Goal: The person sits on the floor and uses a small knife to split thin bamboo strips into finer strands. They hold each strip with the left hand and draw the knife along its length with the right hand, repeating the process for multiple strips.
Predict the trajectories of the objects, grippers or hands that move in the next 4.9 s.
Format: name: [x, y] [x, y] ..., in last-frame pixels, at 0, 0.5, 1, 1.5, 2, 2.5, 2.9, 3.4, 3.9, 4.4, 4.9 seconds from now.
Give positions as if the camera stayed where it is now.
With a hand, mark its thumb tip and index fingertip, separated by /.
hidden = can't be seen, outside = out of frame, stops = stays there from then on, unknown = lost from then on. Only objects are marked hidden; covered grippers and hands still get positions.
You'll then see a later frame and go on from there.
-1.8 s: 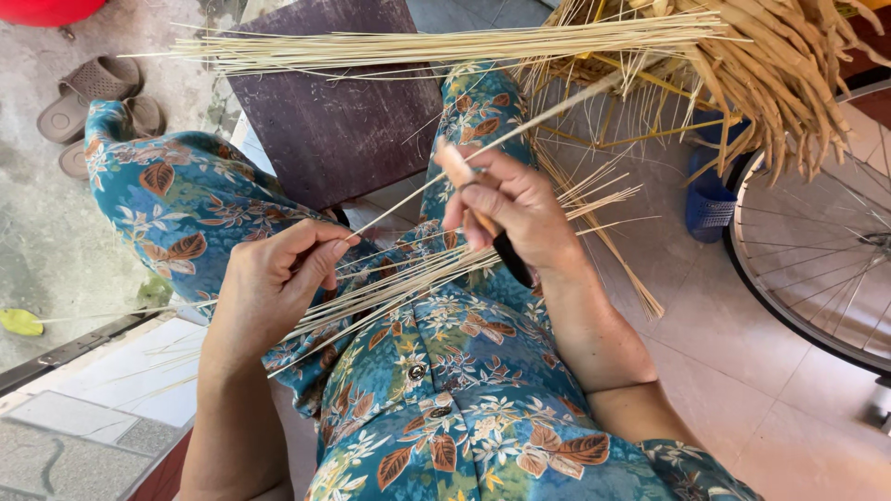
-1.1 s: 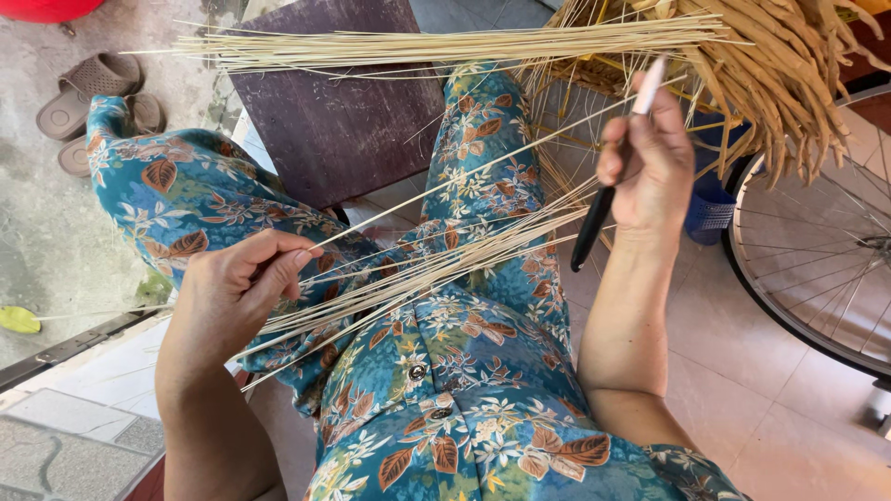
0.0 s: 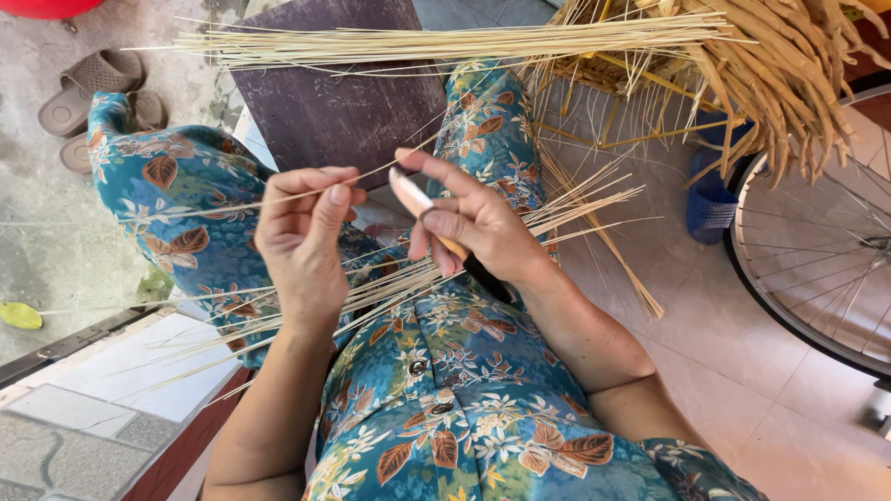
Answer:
small black-handled knife: [451, 242] [481, 219] [461, 232] [528, 181] [579, 159] [559, 169] [571, 178] [594, 164] [661, 162] [500, 193] [498, 190]
thin pale bamboo strip: [341, 182] [338, 183] [360, 215] [346, 222] [351, 226] [352, 243] [341, 218] [341, 239] hidden hidden hidden
left hand: [336, 189]/[326, 181] [379, 233]/[377, 208] [365, 219]/[363, 207] [351, 227]/[347, 215] [352, 232]/[351, 222] [374, 232]/[375, 224] [342, 220]/[347, 212] [368, 233]/[370, 227] [465, 255]/[460, 205] [435, 121]/[436, 99] [423, 103]/[424, 107]
right hand: [427, 214]/[406, 155] [465, 179]/[447, 139] [440, 200]/[421, 157] [524, 137]/[511, 107] [594, 114]/[591, 80] [571, 125]/[564, 91] [584, 127]/[586, 76] [616, 107]/[627, 66] [691, 119]/[692, 87] [491, 136]/[472, 119] [490, 137]/[467, 119]

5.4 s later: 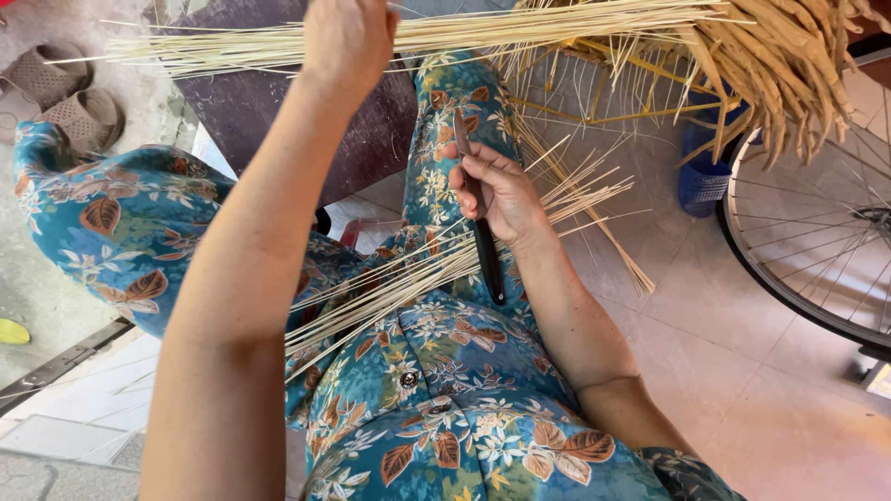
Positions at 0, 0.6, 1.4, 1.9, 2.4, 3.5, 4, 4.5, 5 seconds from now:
small black-handled knife: [477, 206] [473, 209] [473, 210] [443, 257] [444, 250] [429, 274] [450, 262] [464, 245] [545, 191]
thin yellowish bamboo strip: hidden hidden [323, 132] [349, 218] [369, 242] [377, 261] [372, 278] [368, 281] [381, 262]
right hand: [465, 154]/[445, 144] [461, 158]/[443, 145] [449, 156]/[440, 116] [416, 226]/[388, 177] [424, 217]/[408, 181] [411, 255]/[389, 229] [437, 235]/[417, 211] [453, 214]/[437, 190] [542, 153]/[522, 131]

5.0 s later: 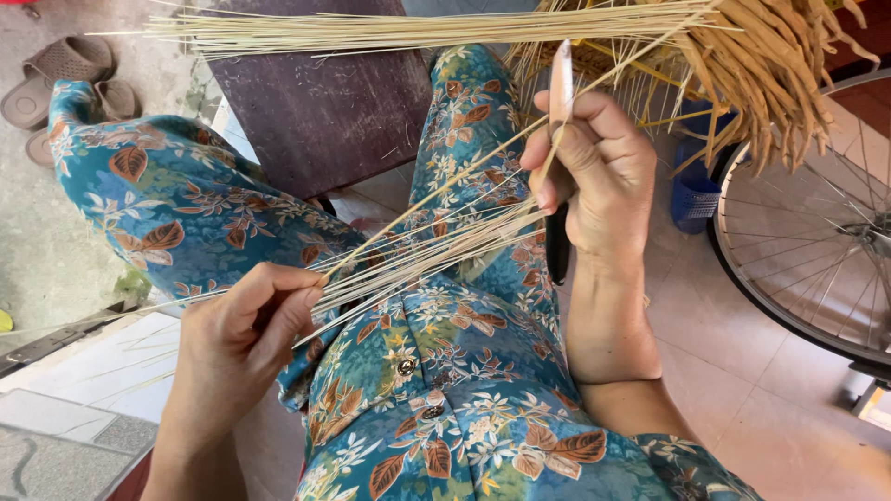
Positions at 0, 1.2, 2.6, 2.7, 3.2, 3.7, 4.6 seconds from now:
small black-handled knife: [558, 163] [442, 219] [450, 221] [474, 198] [423, 234] [462, 206] [422, 234]
thin yellowish bamboo strip: [397, 223] [377, 210] [373, 220] [364, 222] [364, 218] [364, 226] [362, 218]
left hand: [315, 291]/[315, 278] [364, 230]/[372, 217] [353, 238]/[364, 229] [347, 238]/[358, 227] [351, 231]/[356, 223] [346, 244]/[350, 233] [347, 237]/[350, 227]
right hand: [558, 124]/[540, 104] [427, 197]/[409, 161] [446, 191]/[429, 147] [454, 176]/[440, 133] [402, 217]/[381, 184] [446, 182]/[430, 150] [410, 212]/[391, 177]

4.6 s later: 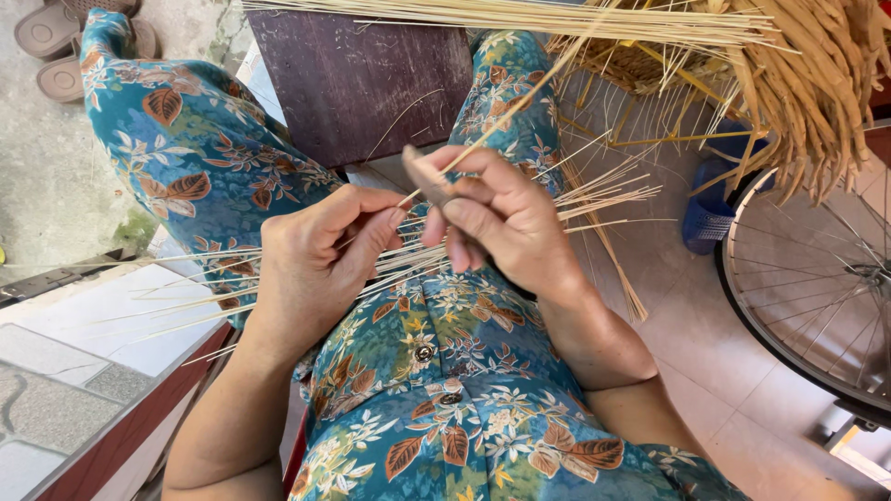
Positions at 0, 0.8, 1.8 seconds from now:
small black-handled knife: [466, 223] [481, 218] [495, 215]
right hand: [458, 198]/[442, 159] [474, 189]/[461, 139] [483, 184]/[469, 151]

